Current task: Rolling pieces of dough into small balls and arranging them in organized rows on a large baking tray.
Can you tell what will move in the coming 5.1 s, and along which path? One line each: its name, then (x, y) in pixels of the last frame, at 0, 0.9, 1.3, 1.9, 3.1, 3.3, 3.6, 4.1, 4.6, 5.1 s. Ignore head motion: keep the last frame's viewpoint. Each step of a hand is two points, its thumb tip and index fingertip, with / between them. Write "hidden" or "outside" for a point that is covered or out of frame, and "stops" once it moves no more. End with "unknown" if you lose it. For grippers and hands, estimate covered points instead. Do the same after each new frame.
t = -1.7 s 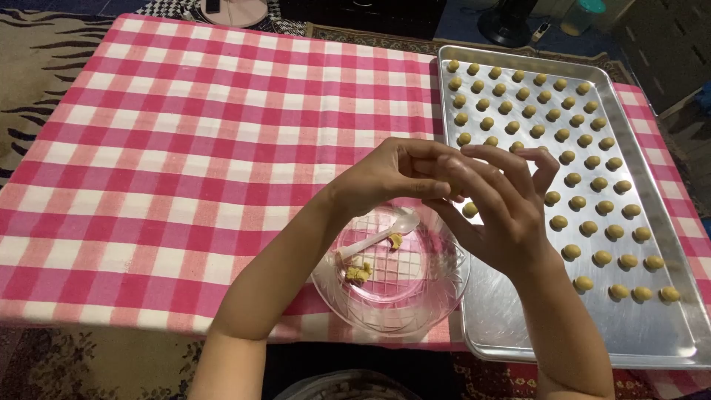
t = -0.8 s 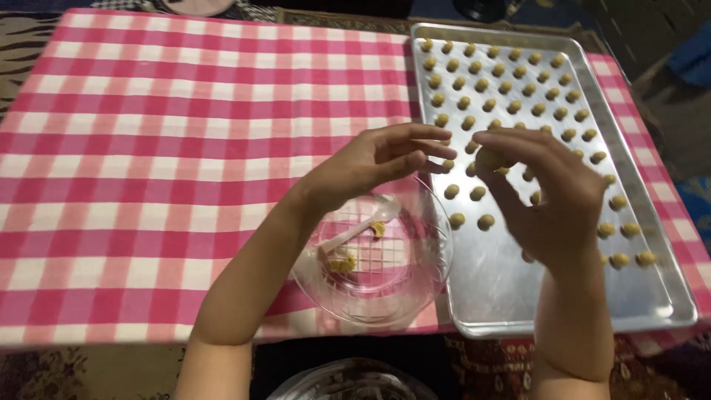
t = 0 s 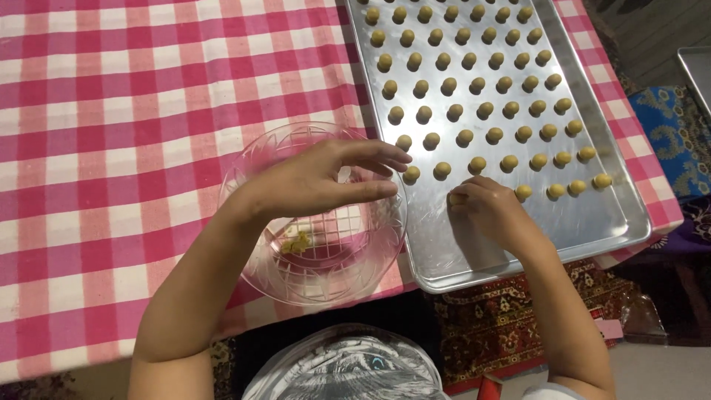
white plastic spoon: hidden (293, 157) (278, 140) (270, 139) (239, 127) (236, 128) (241, 135) (260, 134) (298, 186) hidden
yellow dough ball: (295, 243) (295, 243) (295, 243) hidden (323, 244) (316, 227) (306, 200) hidden hidden hidden
left hand: (399, 195)/(414, 165) (297, 187)/(302, 171) (292, 166)/(296, 146) (288, 162)/(294, 147) (271, 145)/(277, 133) (268, 144)/(274, 132) (274, 147)/(280, 136) (290, 155)/(290, 143) (298, 198)/(306, 176) (323, 101)/(335, 52)
right hand: (465, 207)/(454, 192) (333, 202)/(321, 199) (305, 230)/(286, 227) (298, 256)/(290, 256) (329, 249)/(305, 236) (332, 250)/(320, 249) (309, 201)/(300, 202) (332, 249)/(316, 260) (342, 244)/(322, 253) (313, 167)/(308, 160)

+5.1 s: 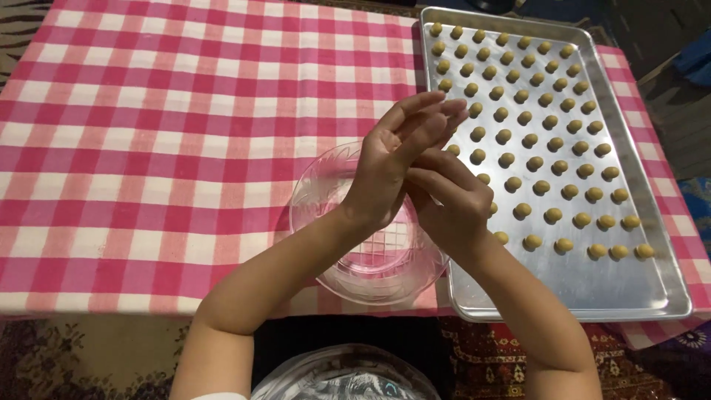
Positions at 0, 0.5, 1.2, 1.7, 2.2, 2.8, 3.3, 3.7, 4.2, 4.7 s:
left hand: (432, 122)/(440, 89) (369, 99)/(424, 99) (398, 117)/(434, 100) (402, 129)/(419, 103) (413, 134)/(435, 108) (352, 133)/(373, 117) (410, 134)/(439, 114) (420, 135)/(453, 117) (385, 150)/(421, 141) (409, 110)/(431, 92)
right hand: (397, 176)/(395, 169) (375, 142)/(376, 106) (368, 250)/(311, 152) (380, 173)/(348, 96) (388, 197)/(335, 136) (381, 224)/(329, 152) (398, 221)/(350, 152) (382, 229)/(350, 164) (402, 210)/(378, 127) (407, 168)/(407, 135)

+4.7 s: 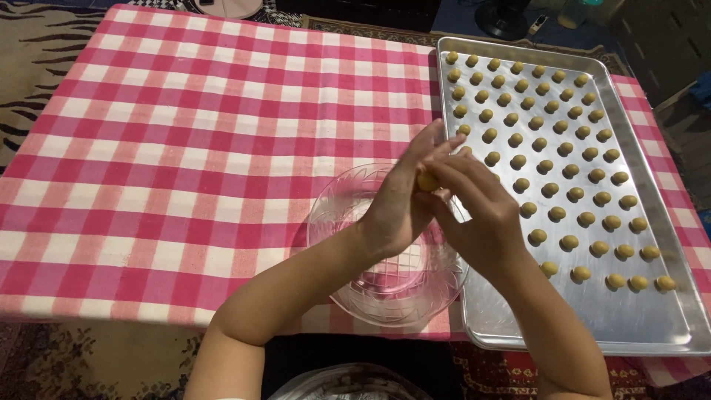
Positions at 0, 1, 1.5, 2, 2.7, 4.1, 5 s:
clear glass bowl: (387, 247) (387, 247) (387, 247) (387, 247) (387, 247) (387, 247) (369, 239)
yellow dough ball: (428, 180) (446, 193) (456, 200) (451, 202) (447, 210) (478, 262) (478, 262)
left hand: (427, 138)/(447, 120) (459, 202)/(480, 152) (453, 211)/(484, 160) (442, 205)/(479, 162) (447, 217)/(480, 180) (462, 253)/(484, 221) (291, 240)/(287, 202)
right hand: (423, 191)/(424, 161) (446, 189)/(469, 168) (437, 200)/(454, 182) (431, 206)/(450, 189) (440, 230)/(444, 188) (507, 254)/(507, 225) (448, 254)/(441, 226)

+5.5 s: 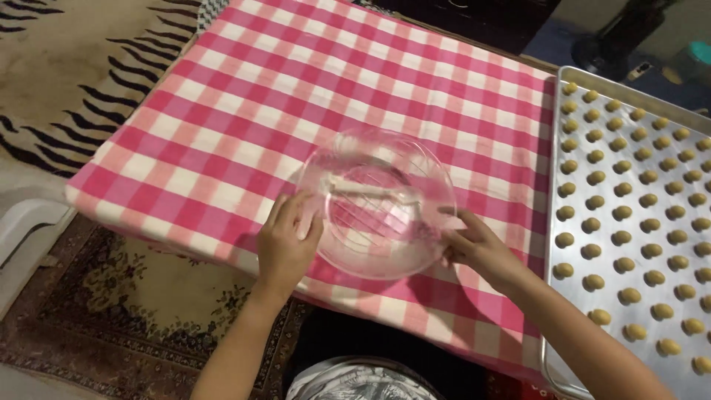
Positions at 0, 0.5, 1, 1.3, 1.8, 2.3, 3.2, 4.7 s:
clear glass bowl: (375, 203) (264, 145) (256, 145) stops
large metal baking tray: (642, 228) (642, 228) (642, 228) (642, 228) (662, 252) (652, 240) (499, 191) (519, 196)
left hand: (319, 218)/(317, 194) (346, 238)/(347, 222) (461, 242)/(466, 228) (550, 248)/(542, 247) (583, 235)/(559, 219) (588, 217)/(560, 198) (406, 175)/(396, 157) (498, 67)/(490, 76)
right hand: (448, 233)/(440, 211) (325, 194)/(321, 173) (529, 239)/(520, 203) outside/(696, 307) outside outside (623, 251)/(615, 264) (576, 103)/(542, 99)

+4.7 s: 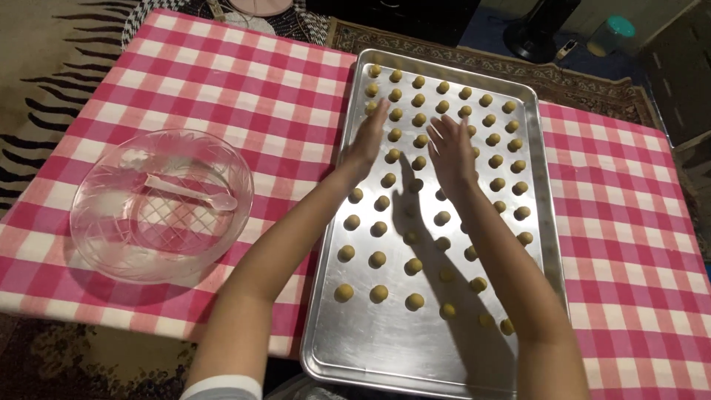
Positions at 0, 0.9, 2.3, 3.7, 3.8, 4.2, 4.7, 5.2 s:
left hand: (385, 100)/(389, 102) (397, 61)/(401, 82) (390, 163)/(391, 163) (359, 227)/(366, 218) (353, 229)/(365, 206) (351, 299)/(350, 283) (358, 243)/(359, 215) (361, 95)/(369, 102)
right hand: (468, 121)/(444, 116) (414, 72)/(401, 83) (425, 158)/(412, 158) (413, 267)/(404, 240) (413, 275)/(402, 246) (407, 279)/(398, 247) (452, 214)/(437, 190) (419, 104)/(403, 103)

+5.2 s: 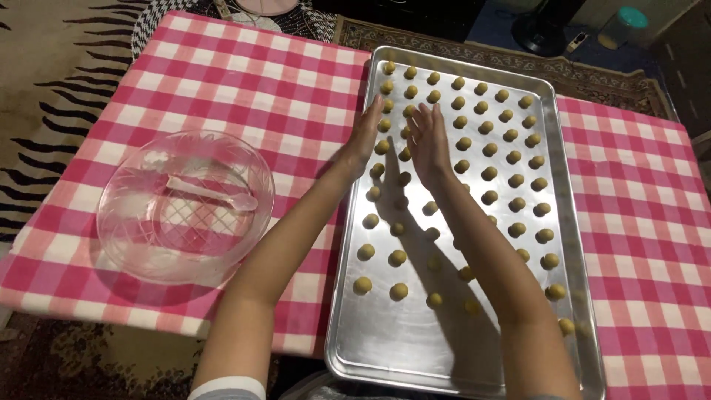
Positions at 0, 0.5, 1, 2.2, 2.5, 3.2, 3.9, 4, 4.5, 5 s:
left hand: (381, 99)/(388, 105) (384, 72)/(395, 85) (386, 73)/(394, 86) (376, 129)/(382, 132) (376, 150)/(377, 149) (368, 195)/(375, 187) (416, 83)/(414, 92) (414, 84)/(413, 92) (413, 70)/(416, 82) (426, 43)/(421, 59)
right hand: (440, 106)/(422, 105) (409, 76)/(399, 90) (402, 69)/(394, 83) (384, 131)/(377, 139) (399, 156)/(396, 160) (415, 198)/(405, 189) (438, 97)/(423, 107) (430, 96)/(417, 108) (448, 84)/(433, 93) (438, 69)/(424, 82)

